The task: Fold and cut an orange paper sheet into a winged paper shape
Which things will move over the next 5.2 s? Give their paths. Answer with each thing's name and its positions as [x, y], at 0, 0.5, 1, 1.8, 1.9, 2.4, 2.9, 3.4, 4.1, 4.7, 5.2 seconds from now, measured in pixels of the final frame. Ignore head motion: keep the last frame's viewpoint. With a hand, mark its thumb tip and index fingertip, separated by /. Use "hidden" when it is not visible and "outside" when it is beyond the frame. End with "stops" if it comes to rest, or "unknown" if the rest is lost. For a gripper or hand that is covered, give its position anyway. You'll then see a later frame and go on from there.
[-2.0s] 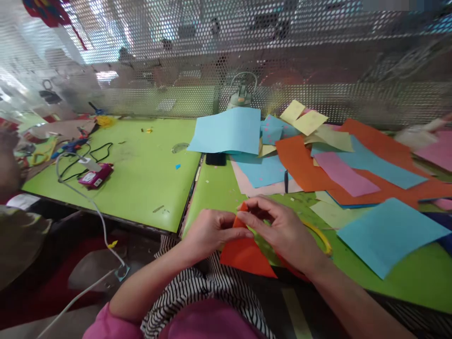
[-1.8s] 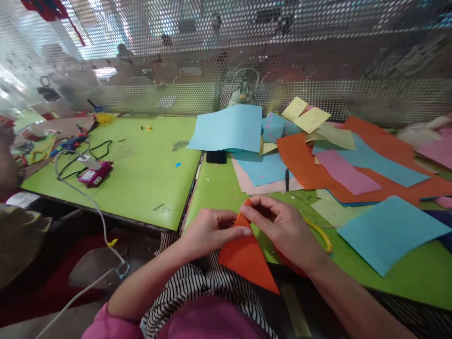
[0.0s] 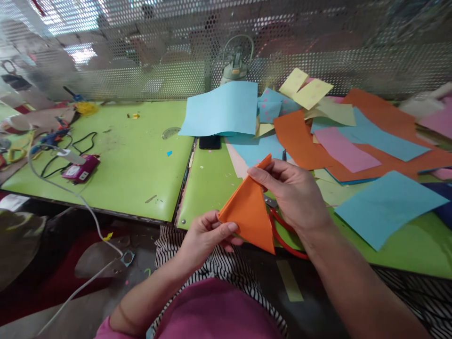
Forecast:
folded orange paper triangle: [250, 209] [242, 210] [237, 211] [243, 195] [245, 193] [245, 193] [244, 198] [239, 200] [240, 202] [201, 183] [208, 189]
left hand: [239, 223]/[233, 224] [249, 234]/[245, 249] [258, 244]/[261, 250] [257, 242]/[245, 248] [258, 246]/[245, 249] [252, 241]/[245, 248] [250, 239]/[246, 238] [245, 234]/[235, 246] [254, 261]/[248, 247] [219, 212]/[220, 234] [192, 199]/[195, 196]
right hand: [248, 167]/[252, 176] [241, 169]/[247, 179] [241, 167]/[244, 178] [263, 155]/[265, 164] [265, 152]/[268, 164] [267, 152]/[269, 164] [264, 156]/[267, 167] [256, 160]/[258, 168] [253, 158]/[256, 166] [223, 220]/[224, 228] [234, 222]/[241, 239]

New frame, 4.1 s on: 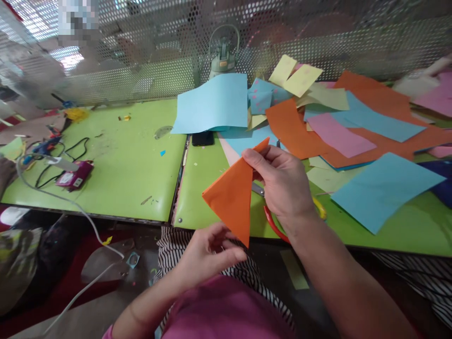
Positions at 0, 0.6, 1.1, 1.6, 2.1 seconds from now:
folded orange paper triangle: [234, 196] [195, 180] [202, 186] [218, 202] [223, 199]
left hand: [251, 254]/[246, 241] [213, 208]/[217, 230] [187, 196]/[190, 194] [178, 205]/[194, 213] [216, 217]/[219, 196]
right hand: [243, 151]/[248, 159] [218, 215]/[220, 224] [230, 216]/[238, 233] [282, 216]/[281, 198] unknown

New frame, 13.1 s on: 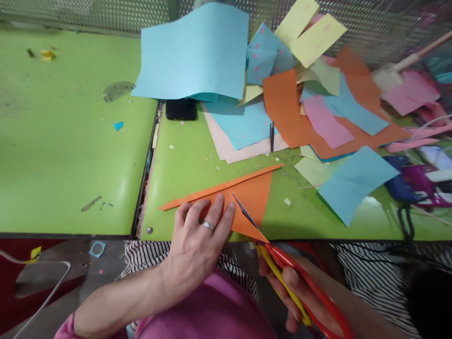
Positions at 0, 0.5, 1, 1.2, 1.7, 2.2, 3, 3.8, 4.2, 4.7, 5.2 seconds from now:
folded orange paper triangle: [239, 198] [239, 198] [237, 198] [238, 198] [238, 199] [239, 203] [231, 214] [229, 208] [227, 210] [223, 199] [223, 197]
scissors with red and yellow handles: [272, 253] [274, 253] [275, 253] [275, 253] [276, 255] [312, 238] [305, 184] stops
left hand: [218, 224]/[231, 203] [217, 224]/[230, 203] [215, 224]/[230, 203] [218, 223]/[231, 203] [219, 223]/[231, 203] [228, 227]/[232, 211] [224, 239]/[230, 230] [214, 217]/[219, 200] [218, 232]/[222, 216] [204, 213]/[216, 199] [207, 218]/[218, 203]
right hand: [271, 263]/[253, 271] [270, 259]/[264, 282] unknown

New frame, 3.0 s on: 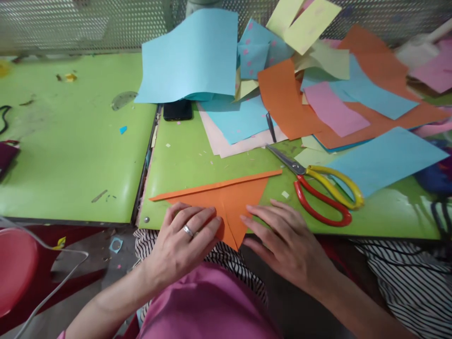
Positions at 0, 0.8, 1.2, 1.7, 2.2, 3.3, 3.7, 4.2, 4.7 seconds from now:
folded orange paper triangle: [225, 206] [220, 199] [219, 201] [216, 191] stops
left hand: [216, 229]/[222, 221] [205, 207]/[210, 192] [210, 222]/[214, 207] [198, 205]/[209, 191] [199, 209]/[210, 195] [203, 221]/[209, 199] [217, 237]/[210, 199] [224, 244]/[213, 195] [220, 238]/[213, 198]
right hand: [248, 234]/[243, 219] [238, 198]/[238, 189] [236, 205]/[234, 205] [226, 193]/[225, 191] [225, 203]/[223, 198] [227, 205]/[221, 200] [225, 206]/[222, 199] [222, 209]/[222, 196] [224, 211]/[222, 204]

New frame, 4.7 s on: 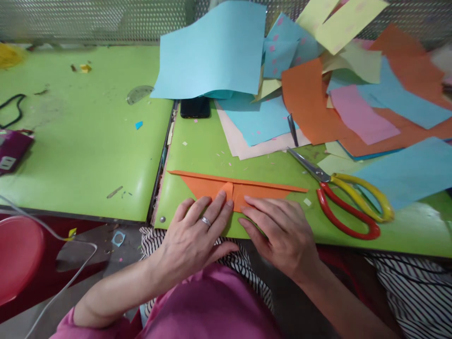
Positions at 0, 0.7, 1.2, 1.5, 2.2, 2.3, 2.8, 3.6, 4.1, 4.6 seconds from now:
left hand: [238, 245]/[230, 203] [232, 245]/[232, 206] [232, 244]/[232, 206] [231, 242]/[232, 207] [229, 239]/[231, 206] [229, 239]/[231, 206] [228, 237]/[232, 208] [229, 241]/[231, 209] [226, 237]/[232, 208] [220, 240]/[228, 213]
right hand: [242, 217]/[242, 210] [244, 218]/[238, 212] [243, 218]/[239, 212] [243, 218]/[239, 213] [242, 219]/[231, 204] [241, 220]/[231, 202] [235, 224]/[232, 196] [237, 235]/[240, 207] stops

